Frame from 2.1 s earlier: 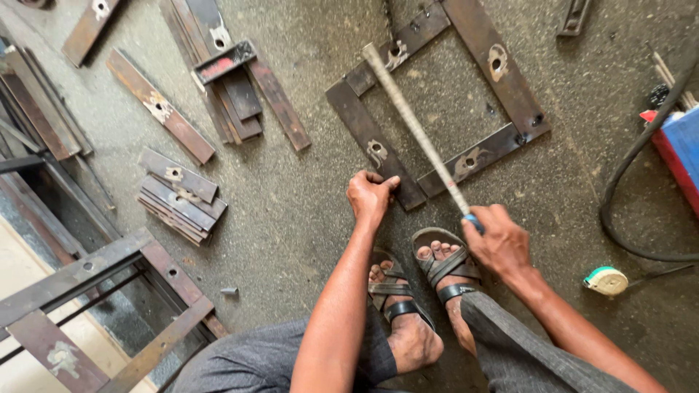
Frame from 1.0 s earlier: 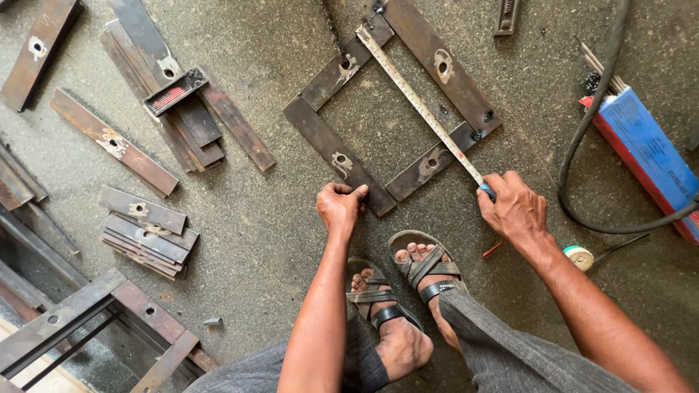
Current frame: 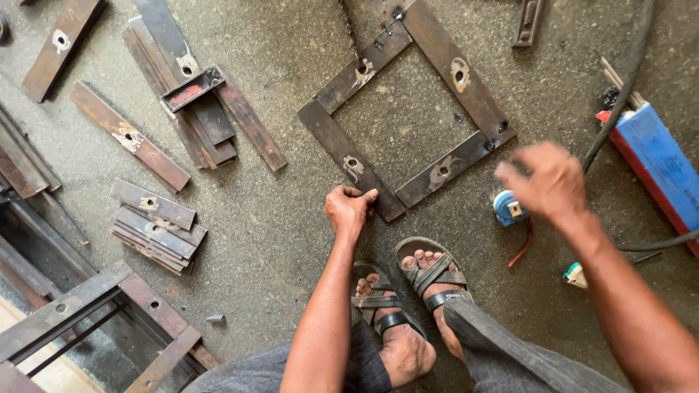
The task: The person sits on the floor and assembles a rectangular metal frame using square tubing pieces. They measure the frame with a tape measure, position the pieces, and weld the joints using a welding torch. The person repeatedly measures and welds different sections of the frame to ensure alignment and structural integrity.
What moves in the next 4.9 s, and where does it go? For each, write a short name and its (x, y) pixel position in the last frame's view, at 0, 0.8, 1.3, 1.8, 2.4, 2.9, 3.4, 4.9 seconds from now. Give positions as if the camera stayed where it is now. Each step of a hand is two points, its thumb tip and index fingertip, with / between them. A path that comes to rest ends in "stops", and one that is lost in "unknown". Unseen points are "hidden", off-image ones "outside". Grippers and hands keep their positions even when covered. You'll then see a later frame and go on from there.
short flat steel bar with hole: hidden outside outside (532, 163) (594, 190) (458, 248) (454, 236) (487, 252)
long dark flat steel bar with hole: (351, 162) (351, 143) (350, 154) (360, 166) (368, 170) stops
left hand: (374, 191)/(361, 198) (374, 189)/(360, 196) (375, 192)/(360, 200) (375, 193)/(358, 196) (380, 191)/(359, 172) (424, 138)/(453, 108) (461, 79)/(459, 73) (431, 156)/(429, 153)
right hand: (499, 173)/(515, 162) outside (580, 12)/(601, 9) (545, 177)/(546, 179) (594, 224)/(593, 214) (449, 262)/(455, 262) (426, 247)/(425, 250) (498, 220)/(538, 197)

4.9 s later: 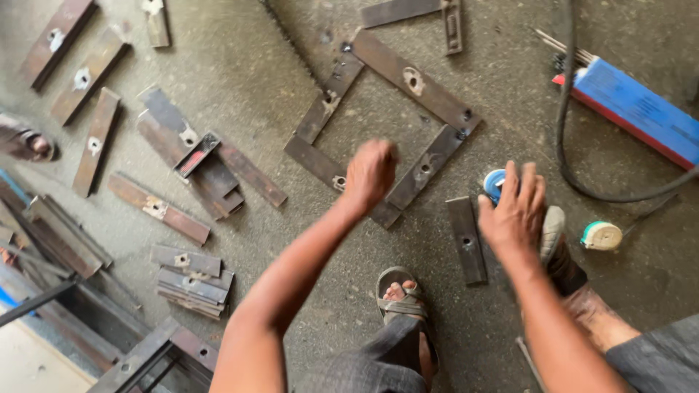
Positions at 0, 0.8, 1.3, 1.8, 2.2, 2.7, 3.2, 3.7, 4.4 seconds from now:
blue tape measure with red strap: (497, 184) (409, 237) (419, 252) (448, 256) (455, 246) (452, 243) stops
left hand: (397, 157)/(395, 154) (415, 231)/(418, 239) (424, 248)/(426, 239) (308, 155)/(321, 169) (343, 177)/(334, 188) (347, 183)/(341, 194) stops
right hand: (480, 202)/(510, 170) (419, 247)/(418, 213) (423, 259)/(417, 224) (446, 251)/(445, 231) (457, 242)/(459, 227) (454, 245)/(446, 223) stops

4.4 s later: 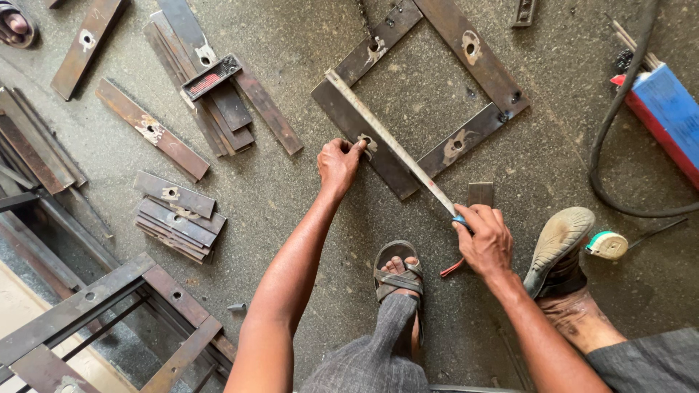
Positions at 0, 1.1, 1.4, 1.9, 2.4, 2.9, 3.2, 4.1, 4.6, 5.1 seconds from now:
blue tape measure with red strap: (462, 222) (562, 159) (562, 159) (562, 159) (562, 159) (562, 159) (562, 159) (535, 162) (418, 183) (408, 200)
left hand: (362, 144)/(354, 155) (364, 138)/(353, 148) (365, 137)/(352, 146) (367, 141)/(352, 149) (371, 153)/(355, 152) (372, 155)/(356, 153) (372, 161)/(351, 148) (389, 162)/(367, 155) (439, 187)/(414, 173) (416, 209)/(405, 181)
right hand: (455, 225)/(458, 207) (480, 93)/(498, 66) (493, 192)/(477, 170) (543, 128)/(540, 109) (514, 76)/(527, 39) (655, 80)/(687, 55) (551, 132)/(576, 92) (510, 171)/(542, 148) (437, 194)/(435, 177) (438, 175)/(435, 177)

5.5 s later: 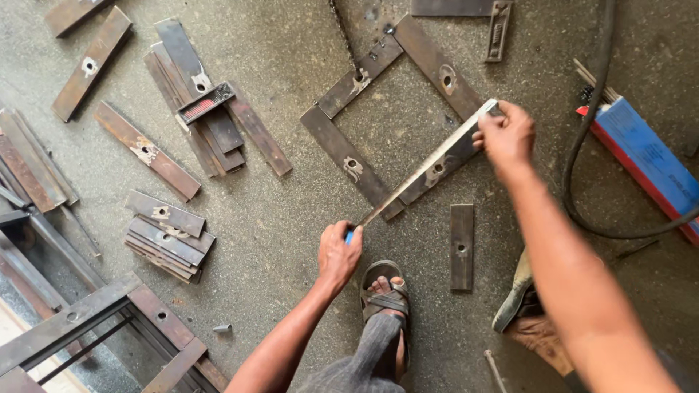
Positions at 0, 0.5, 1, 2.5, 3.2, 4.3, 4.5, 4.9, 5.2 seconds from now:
blue tape measure with red strap: (349, 236) (341, 227) (342, 228) (340, 227) (339, 228) (324, 235) stops
left hand: (359, 230)/(351, 231) (352, 221)/(344, 222) (353, 222)/(347, 223) (350, 220)/(343, 222) (351, 221)/(344, 221) (346, 222)/(326, 199) (379, 206)/(360, 165) (385, 197)/(408, 186) (386, 197)/(404, 183)
right hand: (484, 118)/(498, 105) (387, 223)/(397, 209) (387, 221)/(407, 213) (392, 220)/(412, 195) stops

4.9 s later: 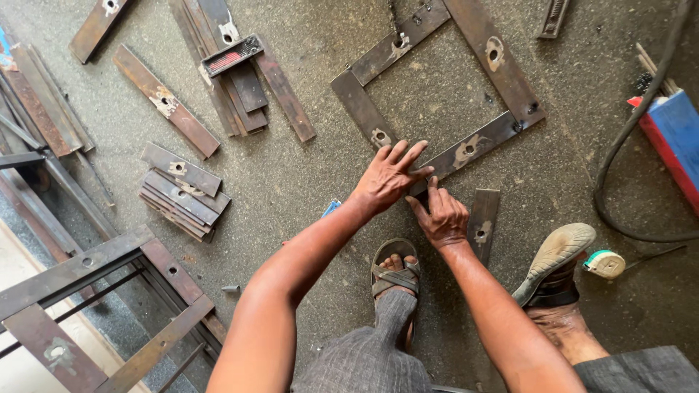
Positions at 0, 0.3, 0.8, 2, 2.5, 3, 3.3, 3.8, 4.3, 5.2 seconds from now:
left hand: (404, 177)/(430, 167) (405, 177)/(426, 164) (414, 180)/(430, 174) (421, 173)/(418, 163) (428, 180)/(426, 157) (427, 178)/(428, 156) (426, 176)/(427, 155) (427, 178)/(428, 156) (430, 180)/(427, 157) (413, 171)/(362, 121)

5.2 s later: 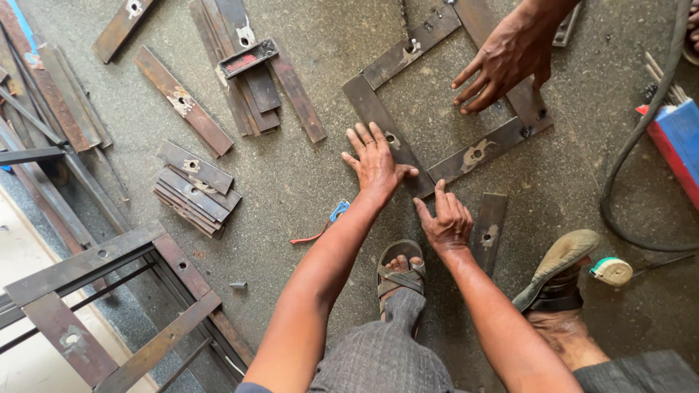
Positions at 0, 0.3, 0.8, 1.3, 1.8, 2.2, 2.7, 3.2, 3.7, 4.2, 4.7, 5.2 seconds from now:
blue tape measure with red strap: (340, 211) (340, 211) (340, 211) (340, 211) (340, 211) (337, 215) (439, 217) (442, 168) (422, 186) (552, 136) (489, 157) (389, 223)
right hand: (417, 202)/(441, 179) (418, 203)/(442, 181) (418, 204)/(441, 181) (434, 201)/(442, 176) (425, 200)/(424, 193) (345, 235)/(333, 218) (444, 200)/(424, 203) (437, 162)/(443, 151) (412, 194)/(421, 168) (545, 125)/(555, 124) (482, 150)/(502, 147) (388, 206)/(391, 211)

